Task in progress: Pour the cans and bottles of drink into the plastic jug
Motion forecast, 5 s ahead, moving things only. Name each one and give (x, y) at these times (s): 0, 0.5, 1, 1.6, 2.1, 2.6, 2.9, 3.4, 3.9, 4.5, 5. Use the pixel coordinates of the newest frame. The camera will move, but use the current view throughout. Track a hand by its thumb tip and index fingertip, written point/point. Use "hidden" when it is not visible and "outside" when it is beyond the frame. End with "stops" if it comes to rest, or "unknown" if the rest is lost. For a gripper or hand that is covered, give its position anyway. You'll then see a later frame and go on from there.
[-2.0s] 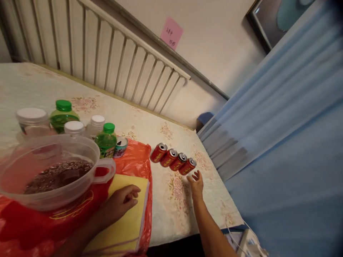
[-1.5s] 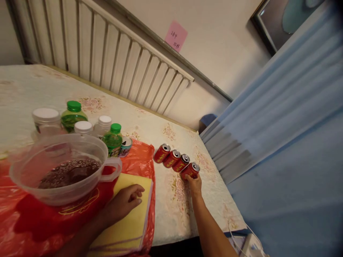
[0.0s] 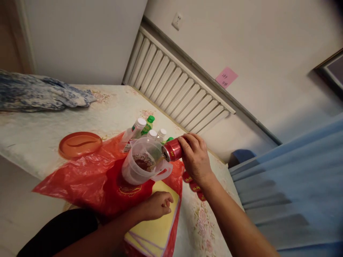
red drink can: (173, 150) (171, 150) (169, 150) (169, 150) (173, 150) (175, 165) (167, 165) stops
red drink can: (202, 195) (202, 195) (202, 195) (202, 195) (202, 195) (202, 195) (202, 195) (202, 195) (220, 195) (220, 204) (210, 179)
left hand: (169, 211)/(172, 205) (168, 212)/(172, 205) (168, 212)/(172, 205) (168, 212)/(173, 205) (167, 211)/(172, 205) (168, 211)/(172, 206) (167, 211)/(170, 208) (166, 208)/(169, 203) (158, 211)/(159, 210) (151, 212)/(154, 212) (149, 215)/(153, 214)
right hand: (184, 148)/(177, 137) (182, 147)/(175, 137) (180, 147)/(172, 137) (180, 147)/(172, 137) (181, 153)/(178, 138) (166, 171)/(170, 165) (160, 171)/(164, 165) (192, 196)/(195, 189) (209, 195)/(212, 187) (201, 200)/(205, 194) (190, 178)/(197, 163)

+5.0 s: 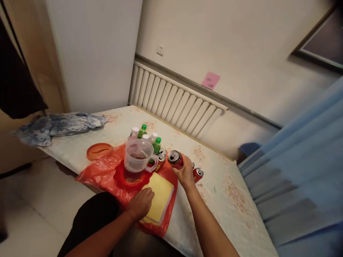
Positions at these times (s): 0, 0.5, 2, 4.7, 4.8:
red drink can: (176, 159) (155, 146) (151, 146) (169, 149) (169, 149)
right hand: (174, 166)/(178, 154) (162, 148)/(158, 138) (158, 144)/(152, 137) (166, 154)/(169, 147) (167, 155)/(171, 148)

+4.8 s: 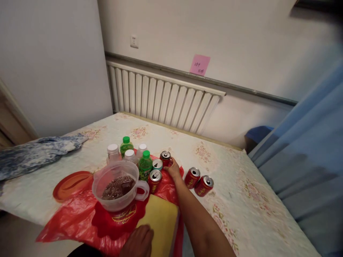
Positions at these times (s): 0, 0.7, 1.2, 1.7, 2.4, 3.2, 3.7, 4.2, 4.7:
red drink can: (204, 186) (204, 186) (205, 190) (192, 194) (145, 171) (134, 171) stops
right hand: (165, 166)/(168, 157) (208, 193)/(215, 184) (201, 192)/(205, 182) (187, 199)/(193, 183) (157, 175)/(150, 157) (146, 166)/(137, 156) (146, 165)/(133, 157) (143, 166)/(133, 157) (143, 166)/(133, 157)

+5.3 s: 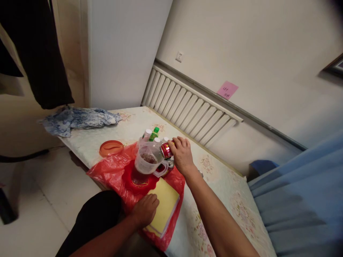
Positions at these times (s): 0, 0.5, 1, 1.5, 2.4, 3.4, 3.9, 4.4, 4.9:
red drink can: (167, 150) (182, 151) (180, 163) stops
red drink can: (198, 176) (198, 176) (198, 176) (198, 176) (183, 158) (166, 149) stops
right hand: (173, 148)/(167, 141) (180, 158)/(183, 146) (177, 167)/(180, 162) (195, 182)/(202, 179) (182, 163)/(185, 152) (174, 149)/(169, 141) (172, 148)/(167, 140) (170, 148)/(164, 141) (169, 149)/(164, 142)

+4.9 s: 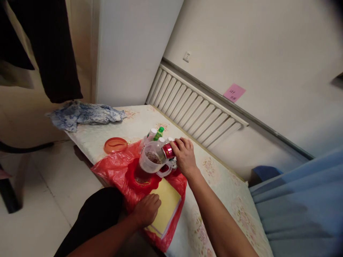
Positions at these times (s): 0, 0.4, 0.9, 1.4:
red drink can: (169, 150) (178, 153) (183, 177) (180, 177)
right hand: (175, 150)/(170, 142) (179, 160)/(181, 147) (179, 181)/(183, 175) (179, 184)/(184, 176)

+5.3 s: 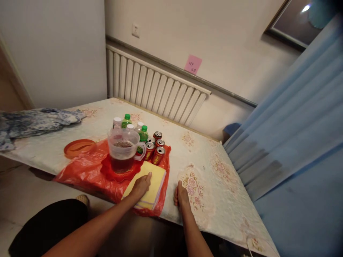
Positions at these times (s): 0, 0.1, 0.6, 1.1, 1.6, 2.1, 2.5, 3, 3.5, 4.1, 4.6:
red drink can: (158, 156) (158, 156) (158, 156) (159, 155) (163, 155) (155, 171) (150, 178) (149, 180) (149, 178) (147, 180) (143, 180)
left hand: (150, 173)/(149, 184) (150, 174)/(149, 185) (149, 186)/(150, 188) (144, 188)/(147, 187) (144, 183)/(147, 181) (142, 184)/(148, 168) (141, 190)/(150, 171) (140, 194)/(150, 174) (139, 192)/(148, 173) (138, 193)/(148, 174) (133, 191)/(144, 172)

